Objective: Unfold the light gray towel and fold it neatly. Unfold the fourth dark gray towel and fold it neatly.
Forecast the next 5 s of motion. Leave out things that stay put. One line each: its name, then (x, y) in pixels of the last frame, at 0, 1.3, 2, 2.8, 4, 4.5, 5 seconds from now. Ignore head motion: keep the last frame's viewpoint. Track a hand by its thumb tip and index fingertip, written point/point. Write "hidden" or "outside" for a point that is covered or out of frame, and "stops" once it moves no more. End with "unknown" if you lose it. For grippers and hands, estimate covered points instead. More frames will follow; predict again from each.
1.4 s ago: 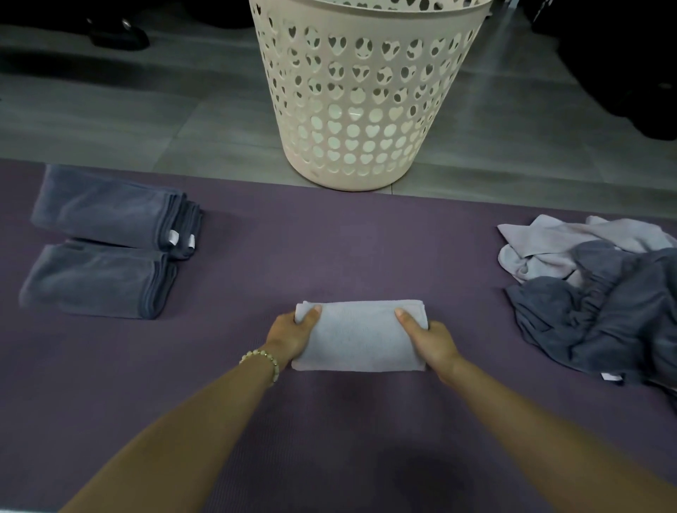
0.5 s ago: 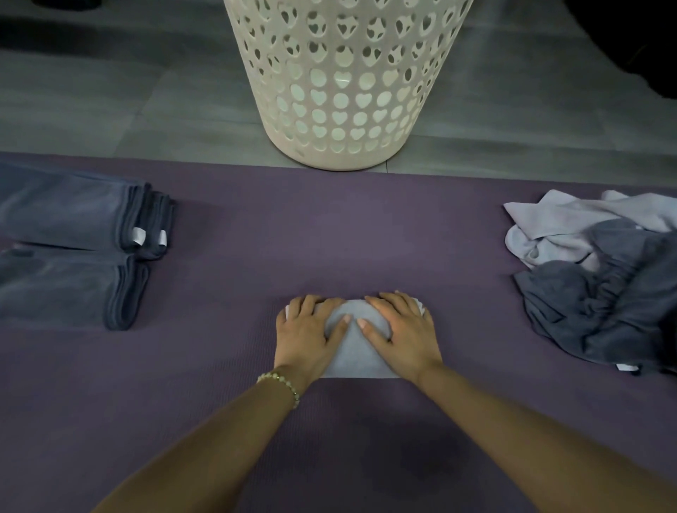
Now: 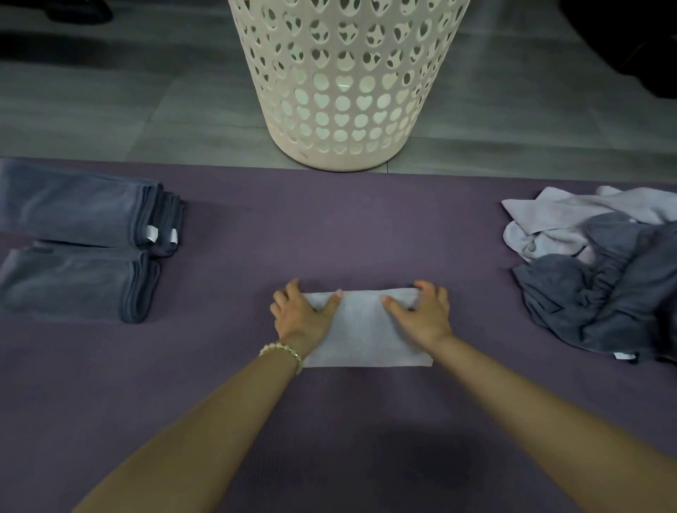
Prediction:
folded light gray towel: (363, 329) outside (33, 370) (42, 364) stops
dark gray towel with logo: (608, 291) (608, 291) (608, 291) (608, 291) outside (614, 271) (437, 300)
left hand: (339, 292)/(299, 279) outside outside (213, 269)/(199, 238) (567, 276)/(555, 281) (446, 140)/(445, 161) (235, 286)/(223, 297)
right hand: (384, 297)/(413, 283) (58, 348)/(72, 352) (93, 339)/(107, 345) (289, 246)/(307, 207) (577, 288)/(581, 275) (508, 224)/(485, 251) (336, 268)/(349, 272)

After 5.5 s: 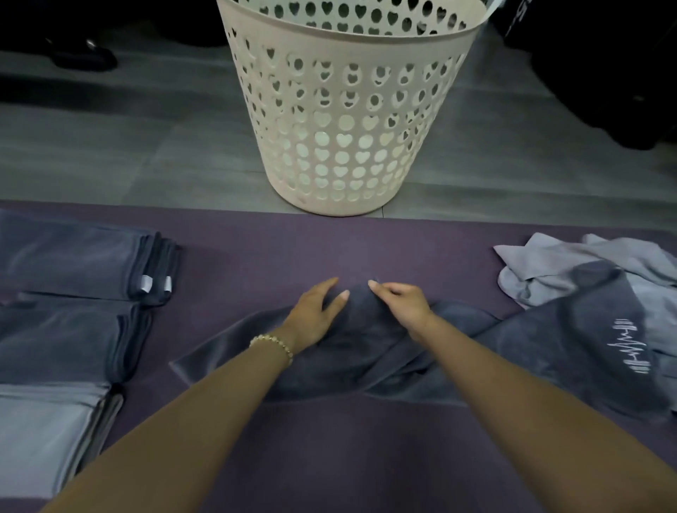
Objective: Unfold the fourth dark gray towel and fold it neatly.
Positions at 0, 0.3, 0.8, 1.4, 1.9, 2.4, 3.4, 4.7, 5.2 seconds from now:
dark gray towel with logo: (434, 360) (430, 353) (331, 362) (297, 391) (315, 337) outside (320, 346) (325, 356) (325, 356)
left hand: (347, 293)/(336, 278) (334, 236)/(337, 252) (98, 171)/(127, 183) (227, 184)/(242, 219) (112, 146)/(148, 191) outside (182, 364)/(147, 376) (279, 328)/(277, 329) (415, 321)/(420, 331)
right hand: (368, 285)/(367, 296) (358, 275)/(358, 294) (334, 301)/(331, 310) (316, 293)/(315, 296) (397, 228)/(382, 263) outside (284, 364)/(289, 386) (350, 310)/(354, 312) (450, 314)/(450, 327)

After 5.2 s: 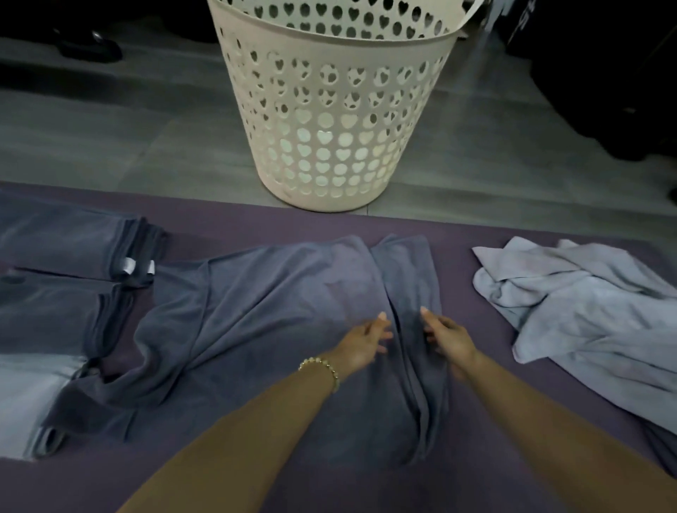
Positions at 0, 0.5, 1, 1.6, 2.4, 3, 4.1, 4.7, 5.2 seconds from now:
dark gray towel with logo: (291, 333) (295, 330) (290, 357) (229, 355) (232, 341) (202, 334) (229, 349) (222, 280) (247, 355)
left hand: (383, 313)/(389, 324) (371, 303)/(393, 326) (286, 280)/(277, 278) (134, 309)/(134, 332) (177, 274)/(185, 286) (199, 207)/(216, 232) (275, 268)/(281, 253) (253, 109)/(285, 157) (267, 225)/(254, 256)
right hand: (420, 309)/(420, 322) (399, 335)/(400, 337) (327, 297)/(325, 300) (253, 268)/(281, 252) (239, 261)/(258, 263) (214, 250)/(209, 255) (298, 160)/(303, 166) (241, 193)/(283, 199) (311, 249)/(312, 270)

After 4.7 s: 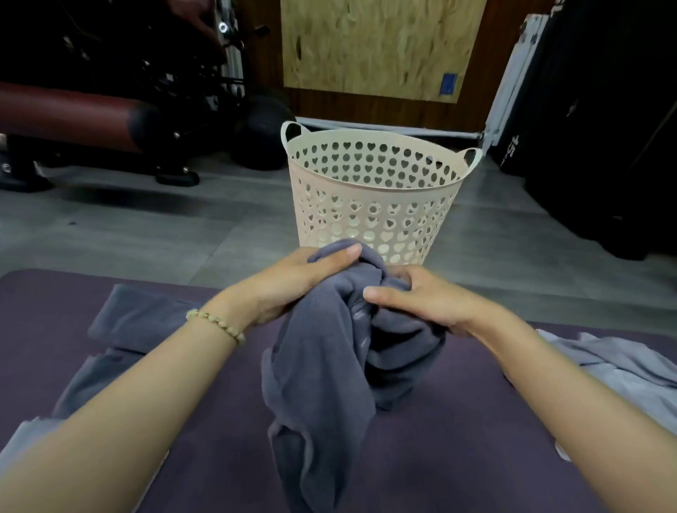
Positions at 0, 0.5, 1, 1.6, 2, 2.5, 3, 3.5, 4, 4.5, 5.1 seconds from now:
dark gray towel with logo: (338, 354) (335, 419) (337, 469) (334, 468) (320, 451) (324, 459) (326, 452) (331, 451) (336, 455) (335, 413) (345, 298)
left hand: (364, 255)/(380, 279) (346, 317)/(334, 340) (293, 382)/(275, 363) (281, 377)/(283, 394) (275, 347)/(278, 353) (276, 357)/(268, 375) (269, 358)/(262, 365) (274, 345)/(271, 357) (270, 361)/(262, 366) (253, 301)/(249, 318) (234, 179)/(247, 195)
right hand: (354, 300)/(363, 301) (381, 336)/(374, 353) (419, 370)/(431, 363) (315, 356)/(321, 379) (315, 348)/(311, 353) (324, 379)/(326, 385) (327, 376)/(330, 379) (375, 380)/(394, 388) (415, 373)/(428, 387) (441, 315)/(443, 326) (497, 199)/(480, 203)

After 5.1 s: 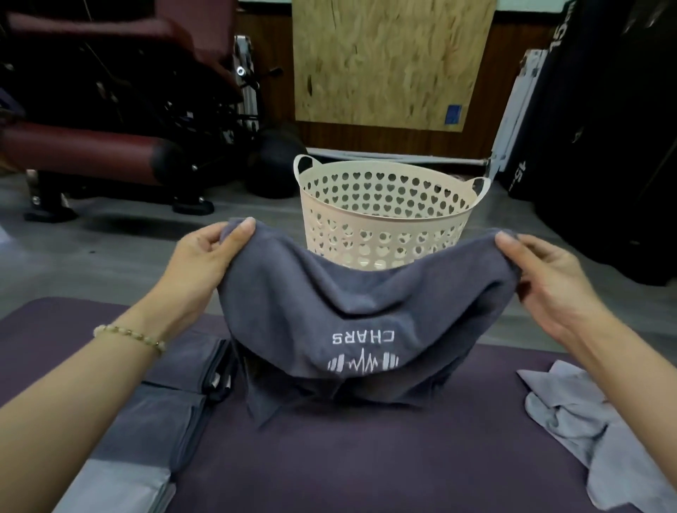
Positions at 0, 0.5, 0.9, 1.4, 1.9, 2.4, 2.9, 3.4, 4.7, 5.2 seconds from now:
dark gray towel with logo: (360, 333) (374, 407) (369, 423) (366, 473) (367, 478) (371, 488) (376, 491) (374, 450) (370, 475) (366, 477)
left hand: (252, 216)/(263, 231) (312, 229)/(325, 252) (298, 307)/(296, 316) (292, 447)/(276, 439) outside outside outside (255, 434)/(257, 441) (284, 458)/(262, 444) (303, 390)/(284, 374)
right hand: (510, 235)/(493, 237) (468, 243)/(458, 243) (462, 331)/(460, 325) (459, 484)/(470, 470) outside outside outside (514, 470)/(507, 469) (482, 506)/(491, 509) (453, 408)/(455, 412)

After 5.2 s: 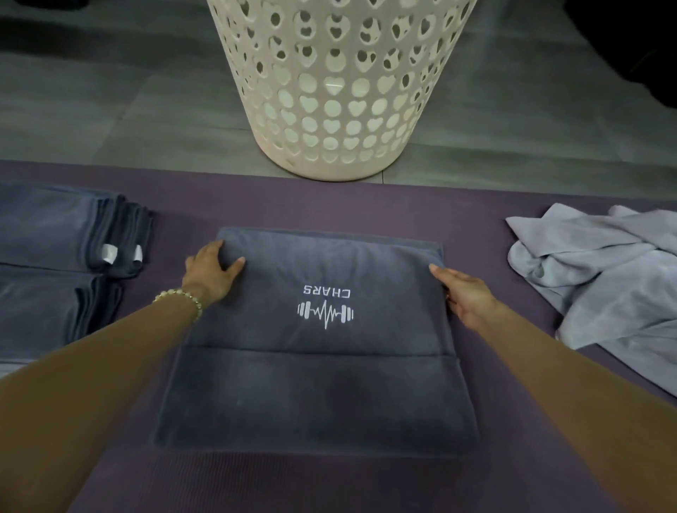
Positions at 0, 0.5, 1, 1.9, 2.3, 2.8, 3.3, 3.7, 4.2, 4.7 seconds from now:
dark gray towel with logo: (323, 341) (321, 341) (321, 338) (323, 330) (330, 303) (330, 297) (329, 292) (329, 298) (327, 322) (325, 323)
left hand: (242, 257)/(218, 239) (224, 232)/(221, 239) (227, 228)/(217, 233) (260, 338)/(248, 332) (230, 260)/(219, 263) (229, 250)/(221, 259) (219, 248)/(212, 267) (205, 308)/(202, 328) (209, 323)/(204, 346) (206, 271)/(203, 271)
right hand: (426, 266)/(428, 269) (438, 247)/(440, 253) (434, 239)/(440, 243) (412, 335)/(413, 336) (428, 267)/(436, 266) (435, 246)/(440, 248) (432, 274)/(435, 273) (439, 330)/(438, 332) (437, 330)/(438, 341) (438, 277)/(441, 280)

